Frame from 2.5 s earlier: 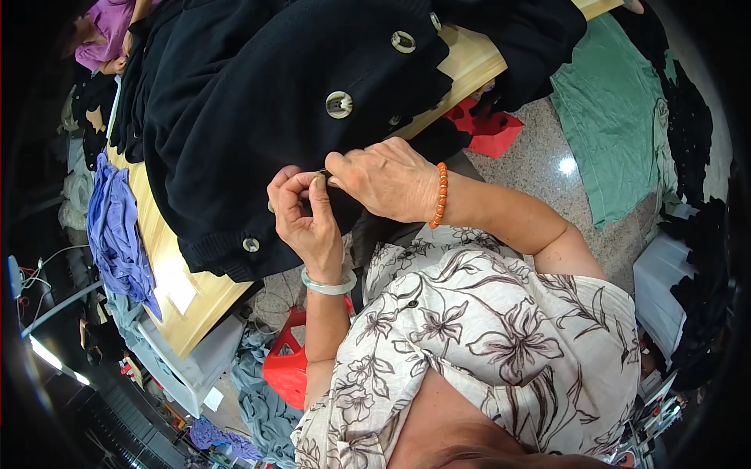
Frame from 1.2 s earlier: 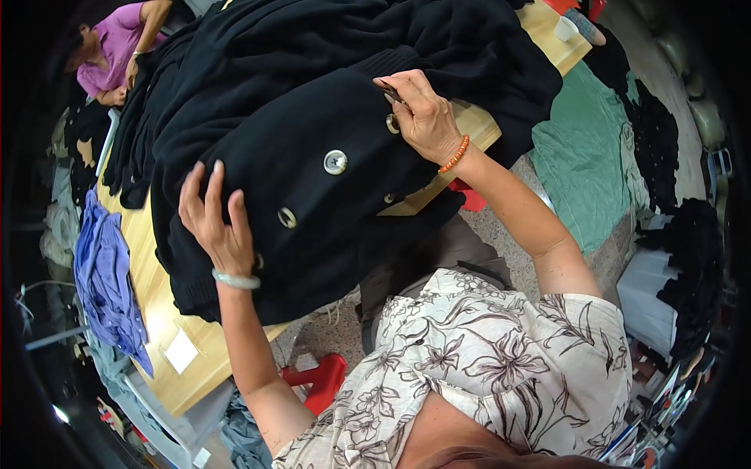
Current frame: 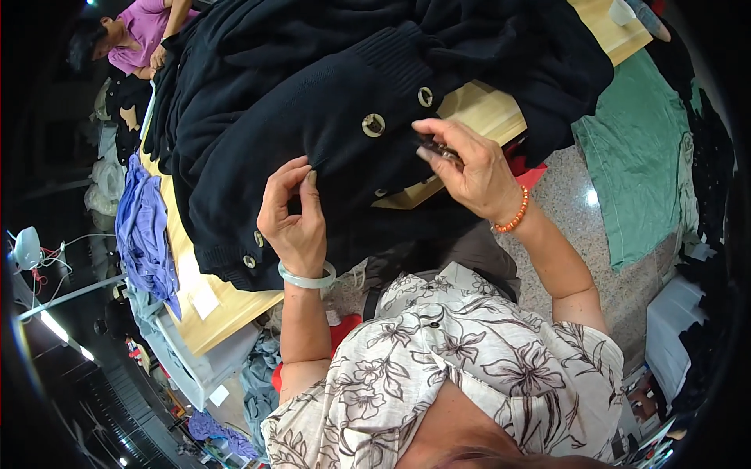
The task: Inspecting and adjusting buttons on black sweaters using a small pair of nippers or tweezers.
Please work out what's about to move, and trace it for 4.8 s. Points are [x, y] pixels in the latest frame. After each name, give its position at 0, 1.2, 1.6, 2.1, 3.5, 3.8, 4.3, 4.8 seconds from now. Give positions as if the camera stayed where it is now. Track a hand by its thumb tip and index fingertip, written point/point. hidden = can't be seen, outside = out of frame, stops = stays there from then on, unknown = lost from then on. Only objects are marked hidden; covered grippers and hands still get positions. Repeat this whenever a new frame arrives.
black knit cardigan with large buttons: [311, 152] [311, 156] [316, 149] [316, 149] [318, 135] stops
small dark thread nippers: [439, 150] [328, 192] [342, 188] [452, 104] [444, 112] [437, 121] [396, 155] [387, 164]
left hand: [309, 174]/[307, 170] [314, 190]/[310, 185] [310, 217]/[309, 219] [395, 178]/[369, 147] [362, 140]/[363, 133] [355, 142]/[356, 142] [362, 152]/[363, 147] [374, 167]/[367, 164]
right hand: [427, 155]/[420, 126] [340, 204]/[349, 193] [352, 202]/[359, 186] [438, 104]/[425, 109] [402, 127]/[418, 115] [405, 133]/[413, 109] [400, 170]/[412, 152] [392, 178]/[403, 161]

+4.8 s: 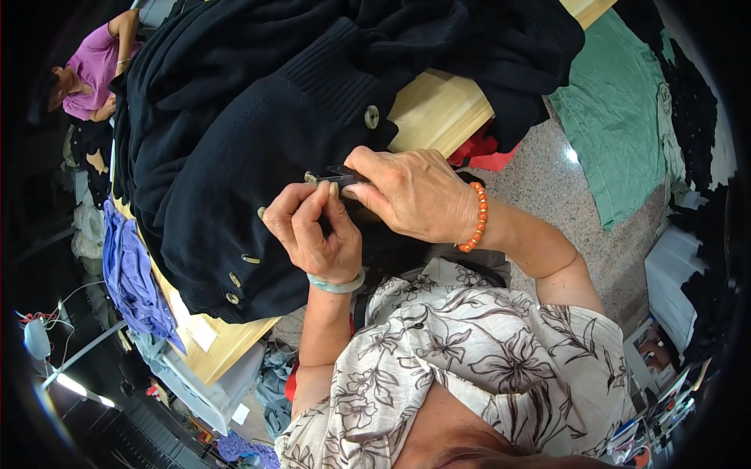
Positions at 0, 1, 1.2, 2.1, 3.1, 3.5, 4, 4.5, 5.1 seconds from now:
black knit cardigan with large buttons: [265, 170] [281, 163] [278, 164] [279, 164] [276, 164] [279, 163] [283, 161] [271, 165] [272, 166]
small dark thread nippers: [346, 179] [430, 86] [387, 83] [435, 73] [424, 101] [414, 156] [393, 152] [393, 70] [444, 66]
left hand: [333, 186]/[324, 185] [423, 232]/[414, 229] [369, 160]/[366, 139] [390, 145]/[364, 105] [370, 159]/[365, 157] [371, 163]/[365, 164] [378, 173]/[378, 174] [426, 203]/[417, 203] [392, 167]/[359, 140]
right hand: [354, 193]/[363, 173] [411, 86]/[404, 84] [374, 91]/[368, 89] [402, 86]/[395, 87] [404, 103]/[405, 77] [415, 171]/[429, 143] [397, 165]/[419, 153] [378, 76]/[372, 75] [414, 83]/[412, 89]

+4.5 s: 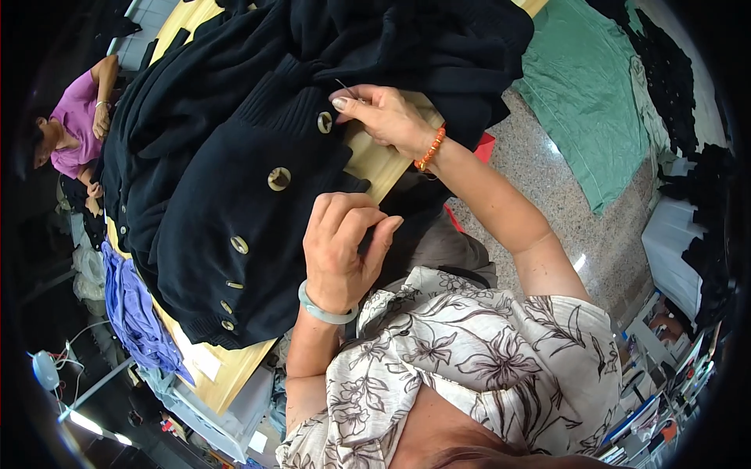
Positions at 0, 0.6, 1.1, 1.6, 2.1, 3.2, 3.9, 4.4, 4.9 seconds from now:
black knit cardigan with large buttons: [246, 197] [239, 201] [235, 209] [231, 219] [237, 214] [243, 207] [243, 213] [239, 219] [250, 214]
small dark thread nippers: [350, 93] [385, 84] [375, 94] [377, 97] [377, 103] [353, 176] [374, 167] [447, 132] [411, 270]
left hand: [389, 217]/[379, 218] [350, 188]/[312, 167] [342, 173]/[316, 153] [329, 169]/[319, 150] [329, 170]/[321, 168] [328, 170]/[324, 169] [353, 169]/[342, 165] [305, 274]/[290, 288] [272, 285]/[265, 287]
right hand: [335, 101]/[332, 100] [358, 106]/[359, 112] [343, 127]/[349, 131] [347, 130]/[354, 131] [352, 134]/[357, 133] [359, 191]/[370, 178] [374, 172]/[375, 161] [435, 138]/[445, 137] [409, 263]/[382, 273]

